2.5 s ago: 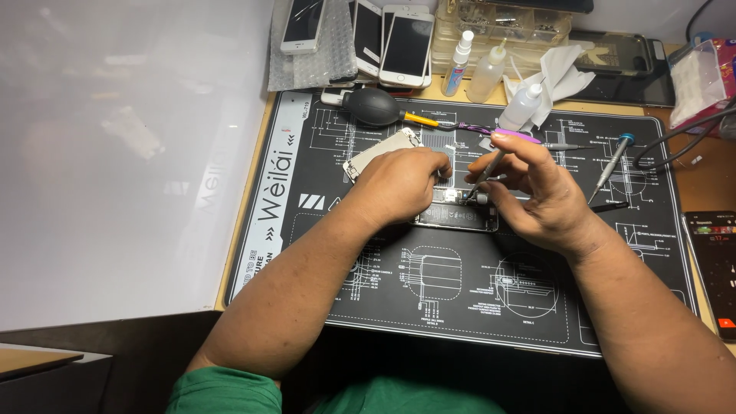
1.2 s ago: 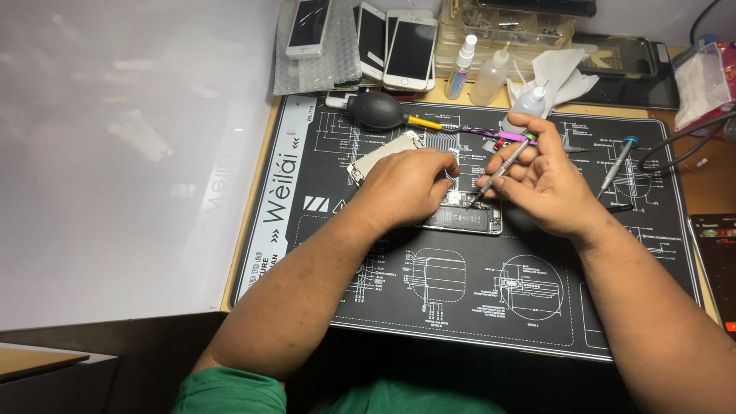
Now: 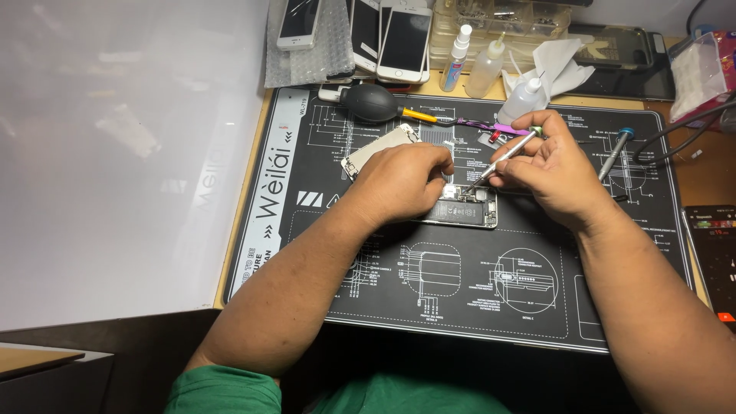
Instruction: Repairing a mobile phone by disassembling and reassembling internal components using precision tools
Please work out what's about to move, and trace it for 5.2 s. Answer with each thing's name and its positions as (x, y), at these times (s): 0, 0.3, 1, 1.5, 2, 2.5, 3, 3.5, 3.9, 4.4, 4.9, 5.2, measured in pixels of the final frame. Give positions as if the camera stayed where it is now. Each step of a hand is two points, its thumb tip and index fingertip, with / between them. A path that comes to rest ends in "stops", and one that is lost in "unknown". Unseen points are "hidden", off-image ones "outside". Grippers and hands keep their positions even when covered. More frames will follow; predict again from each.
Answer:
green-capped silver screwdriver: (506, 156) (509, 150) (542, 129) (526, 146) (525, 148) (522, 150) (508, 160) (493, 173) (487, 174) (495, 172) stops
white phone screen assembly: (378, 151) (378, 151) (378, 151) (378, 151) (378, 151) (378, 151) (418, 152) (412, 149) (401, 143) (400, 140) (390, 175) (384, 168)
left hand: (438, 182)/(444, 174) (459, 202)/(457, 185) (425, 142)/(430, 143) (447, 152)/(443, 153) (442, 151)/(445, 141) (439, 158)/(440, 154) (411, 161)/(430, 140) (411, 157)/(416, 133) (405, 146)/(400, 122) (396, 147)/(389, 121) (407, 141)/(396, 120) (421, 143)/(426, 128)
right hand: (500, 167)/(515, 126) (500, 161)/(520, 121) (534, 134)/(569, 105) (513, 163)/(548, 99) (511, 164)/(543, 103) (510, 166)/(536, 108) (500, 173)/(512, 120) (479, 186)/(471, 146) (489, 181)/(474, 133) (482, 177)/(479, 140) (485, 186)/(479, 140) (487, 189)/(481, 139)

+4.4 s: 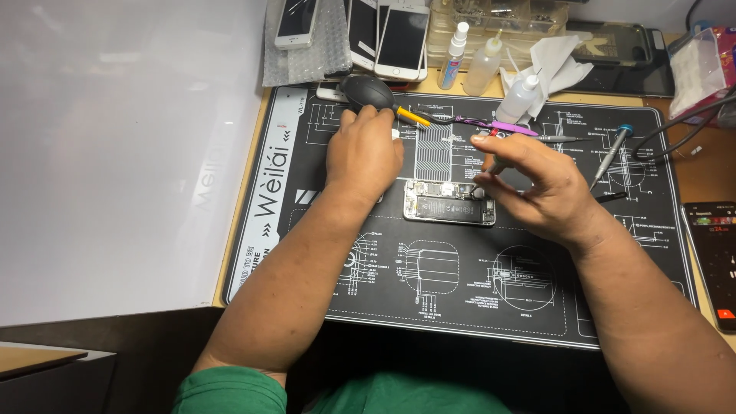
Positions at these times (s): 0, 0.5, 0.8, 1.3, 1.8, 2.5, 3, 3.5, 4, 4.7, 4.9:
green-capped silver screwdriver: (491, 169) (490, 171) (492, 170) (500, 162) (508, 151) (525, 138) (521, 141) (526, 139) (535, 130) (489, 202) (489, 200)
white phone screen assembly: (394, 137) (386, 171) (379, 163) (361, 143) stops
left hand: (393, 145)/(387, 119) (404, 139)/(393, 118) (418, 141)/(422, 126) (429, 169)/(443, 156) (451, 184)/(455, 170) (438, 139)/(429, 144) (438, 146)/(428, 150) (430, 144)/(432, 140) (413, 231)/(420, 179) (406, 227)/(422, 182) (406, 227)/(421, 183)
right hand: (479, 175)/(475, 136) (481, 183)/(475, 136) (483, 186)/(476, 136) (492, 179)/(495, 122) (496, 164)/(523, 104) (511, 151)/(545, 96) (508, 157)/(537, 99) (513, 154)/(554, 86) (531, 150)/(559, 82) (490, 206)/(472, 190) (478, 198)/(474, 187)

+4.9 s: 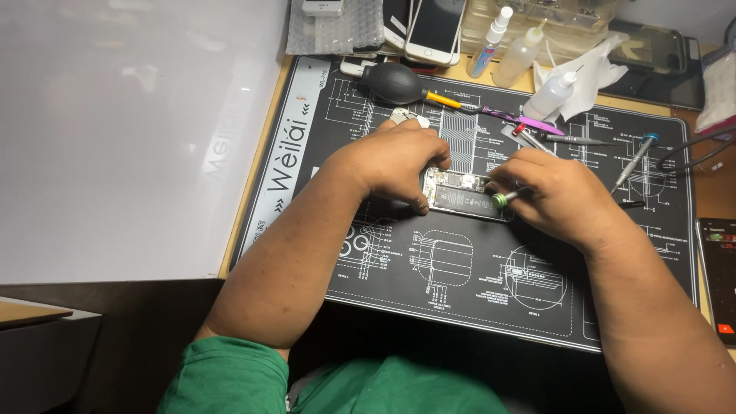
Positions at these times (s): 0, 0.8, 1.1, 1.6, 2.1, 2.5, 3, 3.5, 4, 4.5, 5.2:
green-capped silver screwdriver: (512, 195) (541, 183) (547, 193) (517, 208) (516, 209) (511, 200) (508, 198) (516, 201) (530, 207) (560, 135) (539, 162)
left hand: (425, 215)/(444, 172) (424, 218)/(440, 171) (423, 219)/(438, 170) (424, 218)/(438, 171) (423, 217)/(440, 170) (424, 216)/(439, 169) (423, 217)/(441, 170) (424, 218)/(441, 170) (423, 218)/(441, 170) (424, 222)/(445, 162) (442, 119)/(433, 123)
right hand: (501, 192)/(498, 180) (515, 177)/(514, 167) (518, 190)/(517, 184) (493, 207)/(492, 192) (491, 207)/(492, 194) (489, 194)/(487, 190) (488, 196)/(494, 197) (492, 196)/(492, 188) (512, 205)/(488, 192) (559, 150)/(558, 129) (537, 176)/(540, 155)

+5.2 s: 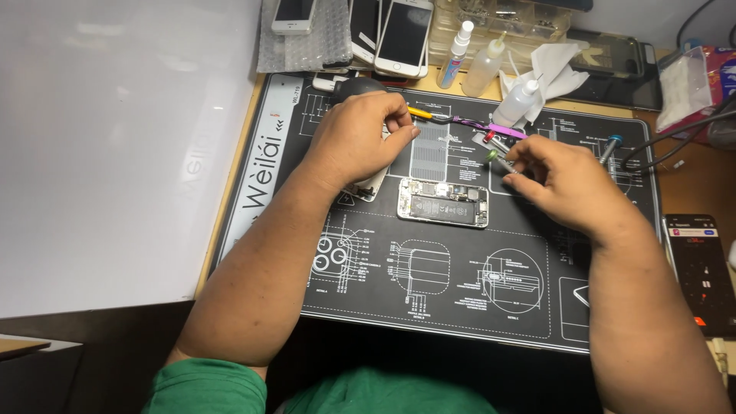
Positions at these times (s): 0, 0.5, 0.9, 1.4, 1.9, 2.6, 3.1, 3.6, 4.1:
black pry stick: hidden (538, 217) (539, 200) (531, 183) (471, 210) (452, 228) (457, 249) (448, 242) (445, 235)
left hand: (412, 131)/(403, 135) (416, 136)/(406, 138) (417, 138)/(407, 134) (423, 207)/(428, 174) (411, 229)/(429, 181) stops
right hand: (509, 181)/(511, 162) (549, 225)/(553, 223) (540, 207)/(542, 207) (539, 170)/(532, 161) (485, 216)/(472, 208) (467, 258)/(452, 248) (472, 280)/(436, 258) (458, 297)/(439, 274) (455, 283)/(436, 262)

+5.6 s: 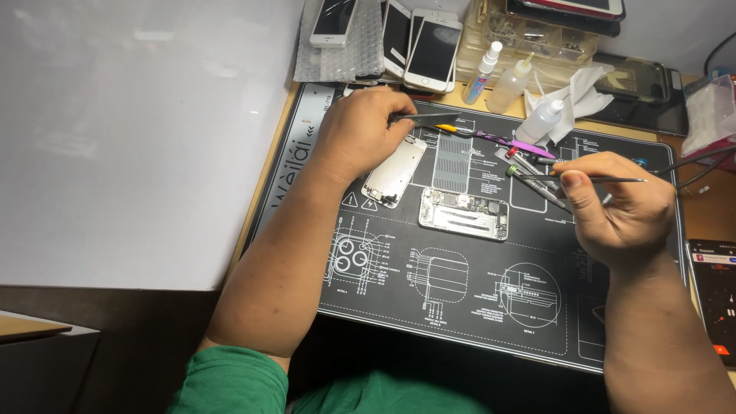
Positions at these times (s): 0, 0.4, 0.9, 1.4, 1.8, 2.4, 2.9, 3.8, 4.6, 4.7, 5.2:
black phone battery: (428, 117) (431, 133) (454, 137) (449, 130) (456, 128) (470, 115) (457, 130) (458, 137) (459, 135) (453, 136) (453, 136)
black pry stick: (587, 178) (583, 178) (600, 178) (567, 167) (563, 171) (555, 174) (547, 177) (545, 176) (542, 179) (542, 179) (540, 198)
black air blower with yellow nozzle: (379, 91) (379, 91) (397, 102) stops
left hand: (410, 121)/(412, 120) (411, 135)/(416, 135) (432, 136)/(433, 130) (430, 129)/(429, 125) (439, 127)/(436, 117) (452, 120)/(446, 114) (439, 128)/(436, 128) (419, 151)/(444, 133) (449, 132)/(455, 118) (451, 125)/(454, 116) (438, 246)/(455, 187)
right hand: (572, 172)/(565, 173) (569, 172)/(560, 174) (591, 164)/(564, 173) (553, 168)/(551, 164) (545, 170)/(546, 164) (537, 172)/(537, 167) (532, 177)/(533, 171) (531, 179)/(533, 171) (526, 181)/(529, 169) (526, 182)/(530, 169) (535, 210)/(525, 201)

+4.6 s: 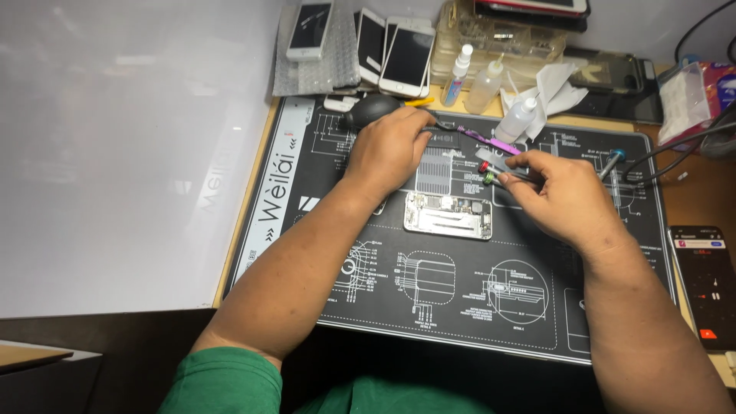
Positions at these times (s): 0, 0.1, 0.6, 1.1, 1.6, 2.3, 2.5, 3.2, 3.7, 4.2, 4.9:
white phone screen assembly: (379, 207) (379, 207) (379, 207) (379, 207) (379, 207) (376, 183) (369, 186) (364, 165) stops
black pry stick: (521, 176) (521, 176) (520, 195) (513, 186) (523, 201) (543, 188) (538, 192) (479, 215) (485, 243) (483, 247) (478, 245)
left hand: (427, 136)/(432, 121) (427, 130)/(429, 120) (423, 249)/(436, 189) (425, 245)/(431, 197) (429, 253)/(427, 199) (392, 181)/(405, 173) (378, 191)/(396, 170) (432, 253)/(434, 194) (423, 251)/(442, 203) (424, 246)/(437, 215) (424, 246)/(440, 211)
right hand: (505, 180)/(508, 167) (506, 181)/(509, 167) (516, 207)/(507, 199) (502, 197)/(494, 168) (508, 204)/(489, 201) (502, 183)/(503, 179) (496, 189)/(495, 183) (482, 240)/(466, 225) (471, 249)/(466, 231) (472, 245)/(466, 237) (470, 246)/(463, 236)

